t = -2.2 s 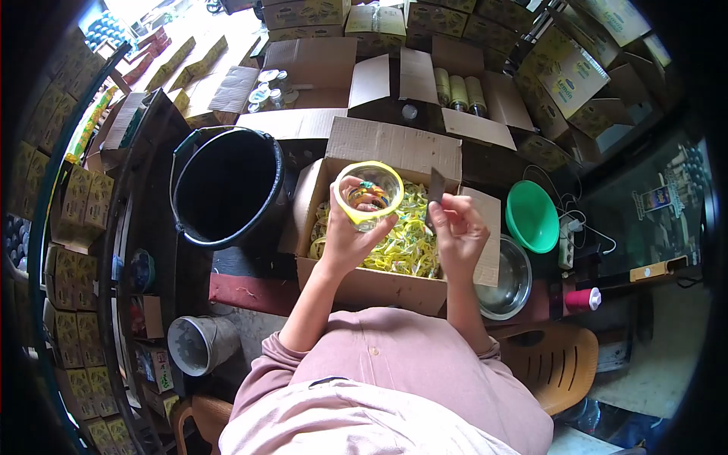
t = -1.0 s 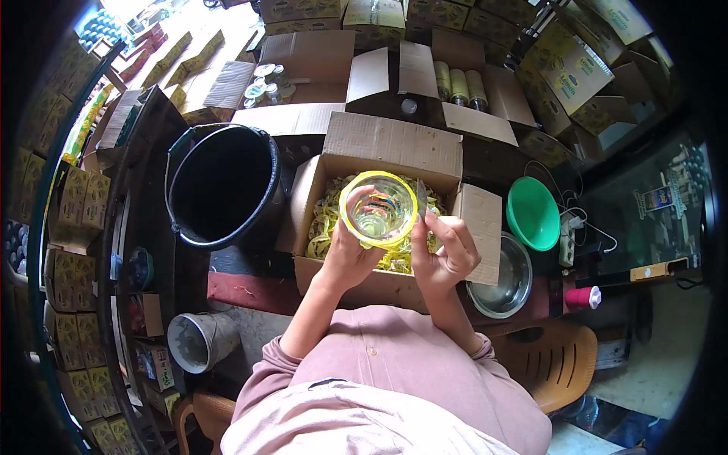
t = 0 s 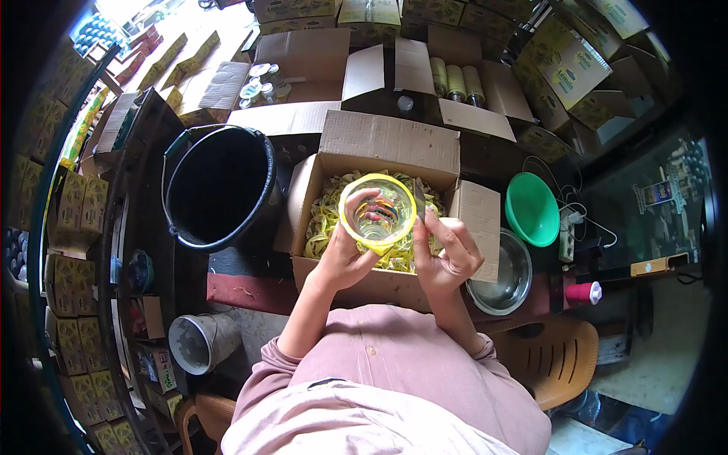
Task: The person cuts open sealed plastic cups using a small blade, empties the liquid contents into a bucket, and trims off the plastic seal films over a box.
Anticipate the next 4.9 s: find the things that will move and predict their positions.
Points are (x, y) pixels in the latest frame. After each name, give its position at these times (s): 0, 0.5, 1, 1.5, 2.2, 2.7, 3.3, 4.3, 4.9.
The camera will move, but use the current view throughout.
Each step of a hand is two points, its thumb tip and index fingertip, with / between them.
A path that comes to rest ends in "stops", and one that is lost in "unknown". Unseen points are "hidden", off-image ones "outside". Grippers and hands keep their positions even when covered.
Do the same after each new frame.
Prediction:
clear plastic cup with yellow rim: (378, 212) (380, 212) (387, 219) (388, 223) (385, 209) (386, 212) (391, 225) (380, 222) (387, 230)
left hand: (385, 243)/(375, 194) (391, 248)/(370, 190) (390, 251)/(378, 195) (389, 256)/(385, 198) (398, 244)/(379, 192) (392, 243)/(379, 194) (391, 260)/(392, 205) (392, 255)/(385, 204) (387, 268)/(394, 214)

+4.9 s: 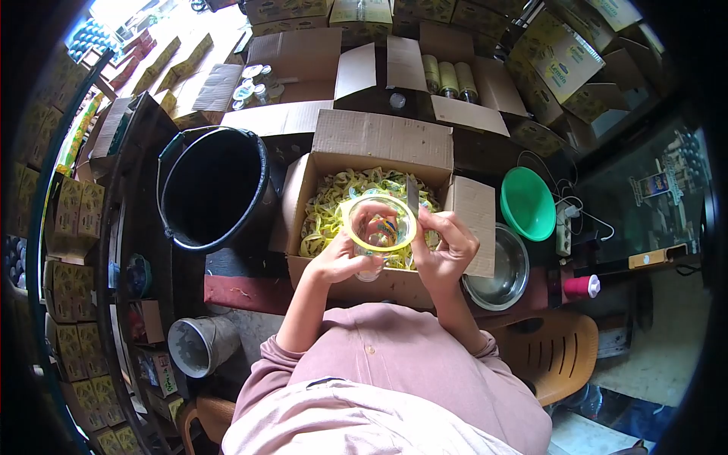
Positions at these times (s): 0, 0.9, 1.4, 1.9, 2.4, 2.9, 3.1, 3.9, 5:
clear plastic cup with yellow rim: (379, 226) (378, 207) (372, 203) (380, 211) (379, 212) (380, 214) (373, 210) (376, 209) (380, 212)
left hand: (379, 264)/(386, 210) (394, 241)/(379, 192) (388, 236)/(376, 189) (390, 244)/(382, 199) (388, 244)/(384, 201) (383, 243)/(383, 203) (381, 240)/(382, 202) (387, 246)/(378, 198) (393, 243)/(381, 193)

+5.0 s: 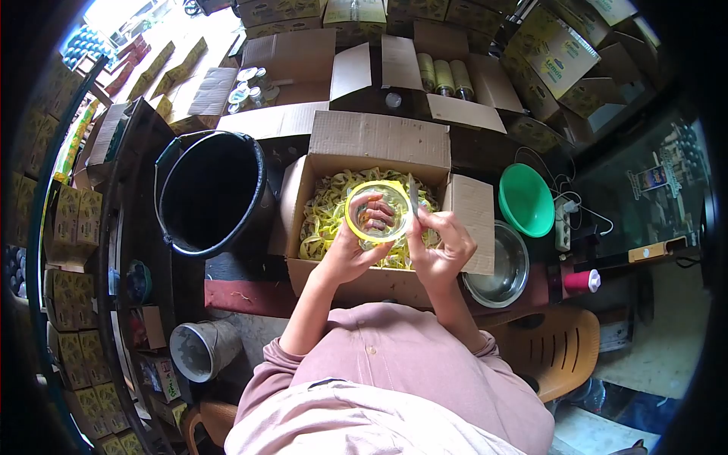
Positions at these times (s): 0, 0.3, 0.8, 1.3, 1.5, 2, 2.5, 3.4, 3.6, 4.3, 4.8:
clear plastic cup with yellow rim: (379, 213) (382, 214) (385, 220) (374, 215) (379, 221) (383, 228) (379, 228) (372, 228) (378, 229) (377, 215) (383, 222)
small metal blade: (413, 196) (416, 197) (413, 193) (413, 205) (412, 206) (415, 208) (415, 212) (417, 212) (414, 210) (413, 208) (413, 196)
left hand: (392, 243)/(379, 194) (389, 245)/(383, 199) (389, 255)/(392, 209) (394, 250)/(381, 203) (396, 254)/(388, 208) (392, 263)/(392, 214) (384, 262)/(385, 219) (380, 268)/(386, 219) (384, 261)/(380, 212) (392, 246)/(381, 200) (392, 254)/(382, 208)
right hand: (415, 219)/(418, 211) (417, 219)/(421, 208) (416, 218)/(419, 206) (415, 228)/(418, 218) (415, 228)/(418, 217) (419, 228)/(421, 219) (417, 231)/(421, 223) (414, 234)/(422, 227) (413, 234)/(419, 229) (412, 231)/(417, 222) (414, 220)/(420, 210)

